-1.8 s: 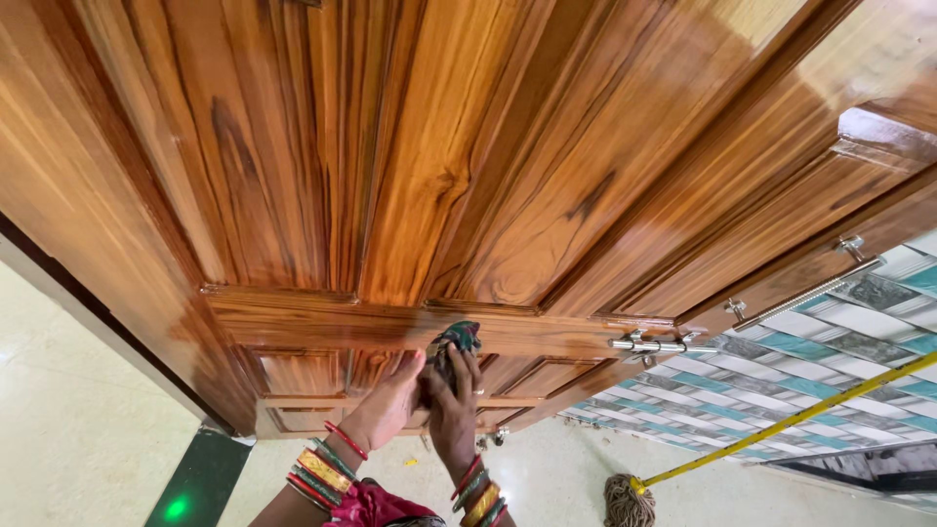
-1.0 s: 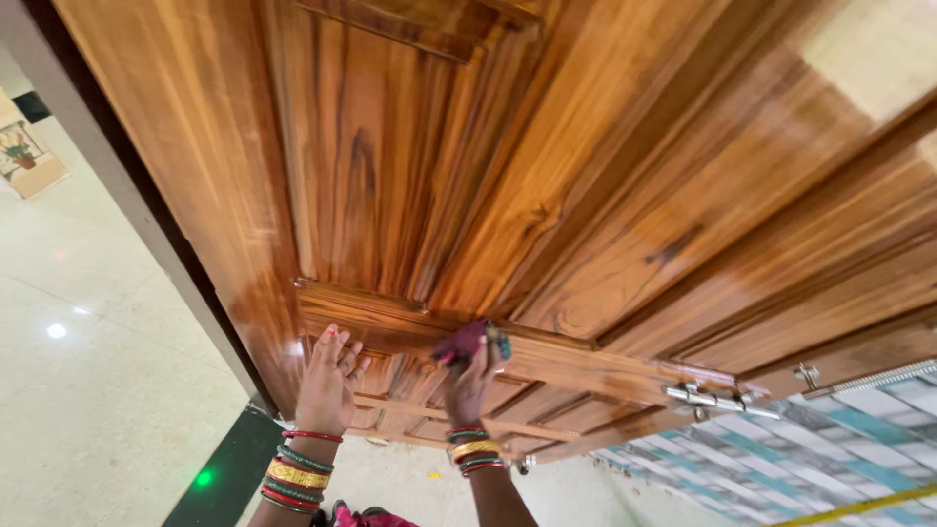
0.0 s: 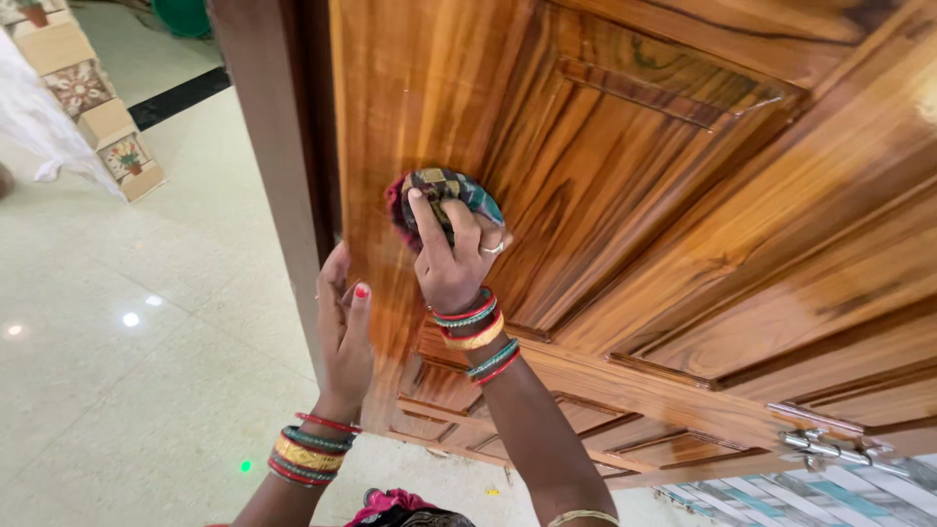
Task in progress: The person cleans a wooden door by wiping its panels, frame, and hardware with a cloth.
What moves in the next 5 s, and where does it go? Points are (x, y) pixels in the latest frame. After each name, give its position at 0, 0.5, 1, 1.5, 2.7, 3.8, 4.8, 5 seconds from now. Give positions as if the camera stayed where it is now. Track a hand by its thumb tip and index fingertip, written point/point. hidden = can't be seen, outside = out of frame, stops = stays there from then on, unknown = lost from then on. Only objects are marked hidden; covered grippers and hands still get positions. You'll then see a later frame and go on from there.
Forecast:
maroon and teal patterned cloth: (442, 205) (383, 260) (367, 217) (356, 167) (465, 262) (565, 337) (759, 269) (666, 348)
left hand: (359, 296)/(347, 256) (315, 265)/(309, 233) (311, 237)/(302, 200) (327, 236)/(308, 171) (433, 322)/(421, 248) (534, 337)/(523, 275) (643, 377)/(644, 315) (662, 382)/(667, 318)
right hand: (429, 236)/(416, 214) (369, 284)/(357, 262) (358, 251)/(333, 226) (329, 203)/(310, 154) (442, 274)/(456, 246) (565, 342)/(581, 328) (729, 281)/(782, 270) (644, 341)/(674, 328)

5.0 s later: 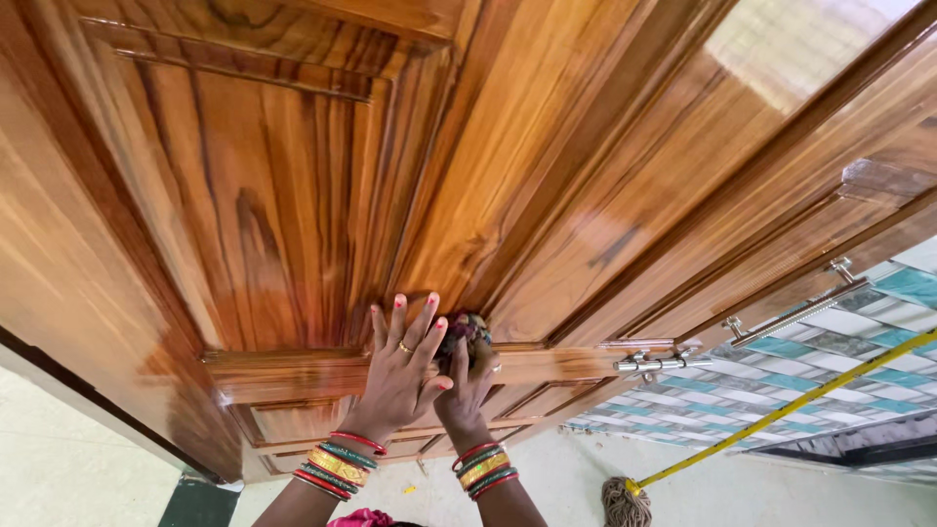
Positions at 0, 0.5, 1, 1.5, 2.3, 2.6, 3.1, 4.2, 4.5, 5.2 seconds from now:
maroon and teal patterned cloth: (464, 340) (648, 185) (574, 212) (544, 349) (634, 279) (666, 288) (725, 214) (607, 348) (535, 365) (538, 376)
left hand: (452, 380)/(443, 314) (498, 358)/(484, 292) (499, 345)/(486, 287) (502, 319)/(494, 277) (494, 330)/(466, 286) (488, 330)/(460, 291) (560, 322)/(554, 281) (569, 338)/(572, 300) (549, 352)/(547, 307) (488, 386)/(489, 348)
right hand: (444, 338)/(466, 318) (610, 230)/(662, 186) (573, 252)/(583, 220) (538, 347)/(562, 327) (621, 291)/(657, 281) (647, 307)/(686, 283) (695, 235)/(752, 219) (589, 342)/(618, 337) (506, 378)/(529, 353) (547, 377)/(553, 372)

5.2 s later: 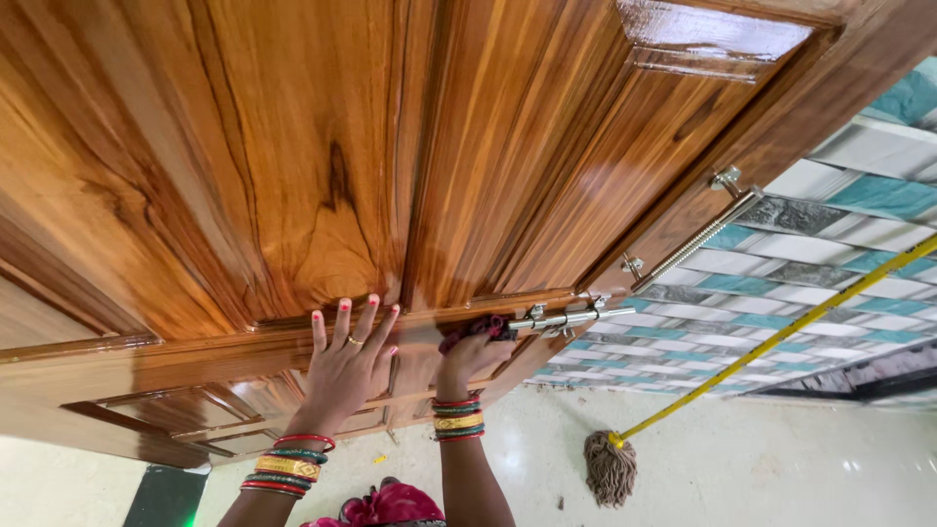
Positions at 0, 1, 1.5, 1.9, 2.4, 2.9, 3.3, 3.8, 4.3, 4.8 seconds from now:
maroon and teal patterned cloth: (477, 332) (570, 288) (576, 322) (642, 243) (710, 213) (718, 170) (805, 101) (671, 268) (564, 308) (571, 315)
left hand: (394, 347)/(391, 306) (464, 348)/(476, 314) (537, 287)/(544, 250) (537, 271)/(542, 237) (540, 276)/(544, 244) (547, 273)/(548, 245) (555, 275)/(556, 245) (557, 272)/(565, 240) (549, 273)/(557, 242) (533, 284)/(551, 256)
right hand: (485, 333)/(495, 328) (563, 293)/(589, 285) (565, 332)/(579, 310) (651, 266)/(671, 252) (703, 236)/(728, 216) (728, 184)/(745, 154) (808, 116)/(876, 73) (656, 270)/(697, 262) (558, 321)/(560, 306) (558, 329)/(561, 309)

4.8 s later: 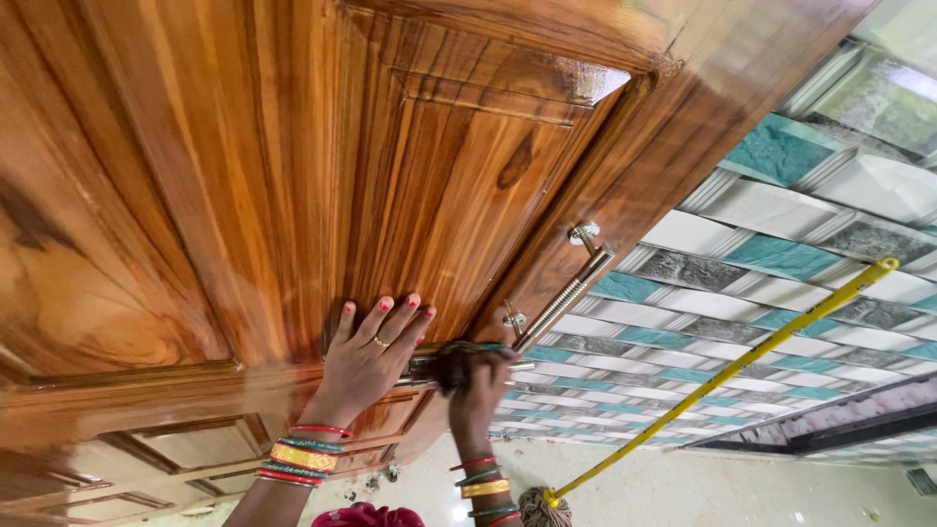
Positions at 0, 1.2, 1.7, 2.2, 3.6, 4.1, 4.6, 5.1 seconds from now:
maroon and teal patterned cloth: (468, 365) (346, 399) (272, 405) (205, 415) outside outside outside (22, 441)
left hand: (415, 336)/(429, 307) (228, 454)/(230, 404) (118, 471)/(119, 413) (56, 460)/(49, 403) outside outside outside outside
right hand: (456, 380)/(457, 358) (333, 413)/(355, 387) (242, 414)/(272, 392) (183, 435)/(197, 402) outside/(2, 416) outside outside (13, 445)/(45, 429)

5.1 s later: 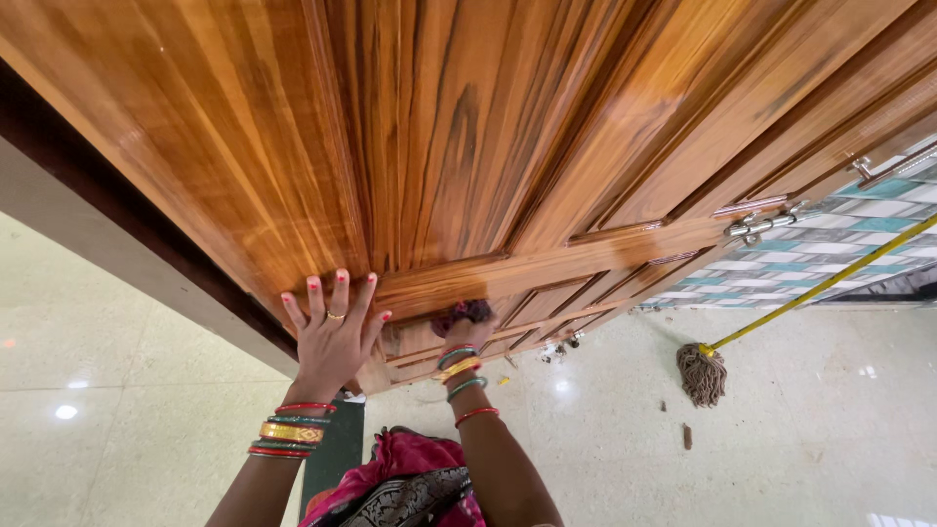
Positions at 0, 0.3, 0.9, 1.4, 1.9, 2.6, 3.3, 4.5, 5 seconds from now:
maroon and teal patterned cloth: (463, 315) (395, 331) (356, 350) (500, 323) (570, 311) (565, 321) (664, 293) (610, 313) (544, 319)
left hand: (385, 320)/(369, 280) (389, 328)/(387, 293) (300, 355)/(301, 343) (391, 341)/(398, 342) (424, 337)/(429, 342) (497, 320)/(500, 324) (566, 309)/(548, 306) (550, 313)/(549, 315) (452, 335)/(405, 343)
right hand: (459, 317)/(473, 307) (378, 327)/(382, 304) (347, 387)/(330, 361) (499, 324)/(504, 305) (574, 316)/(588, 307) (573, 315)/(571, 305) (662, 291)/(682, 289) (612, 313)/(630, 298) (550, 321)/(557, 304)

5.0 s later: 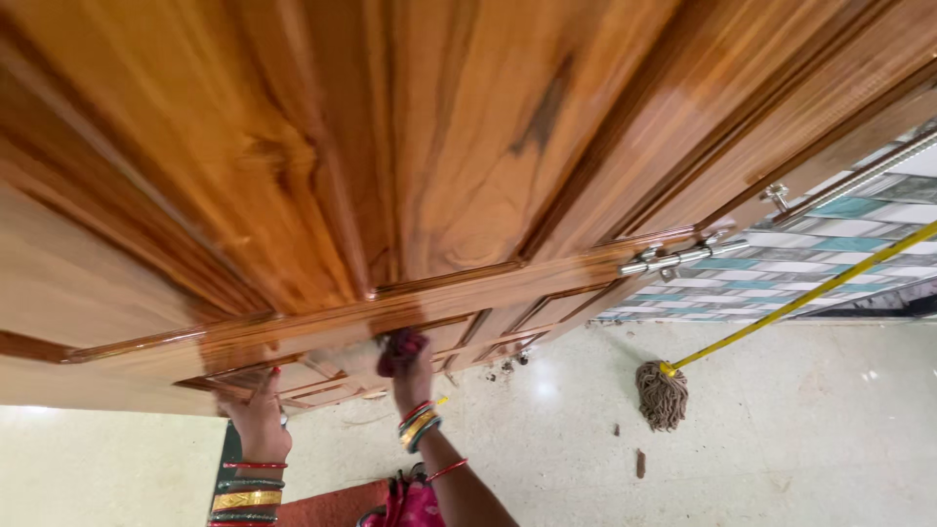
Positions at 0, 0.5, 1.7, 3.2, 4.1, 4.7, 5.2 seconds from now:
maroon and teal patterned cloth: (400, 351) (336, 343) (363, 327) (475, 320) (602, 329) (674, 346) (726, 319)
left hand: (276, 374)/(227, 382) (225, 378)/(162, 377) (197, 344)/(61, 367) (233, 378)/(228, 364) (661, 361)/(640, 301) (798, 243)/(771, 253) (779, 247)/(765, 251)
right hand: (408, 353)/(416, 334) (336, 344)/(355, 329) (351, 331)/(383, 317) (465, 328)/(489, 317) (605, 332)/(617, 321) (694, 361)/(704, 352) (739, 337)/(749, 316)

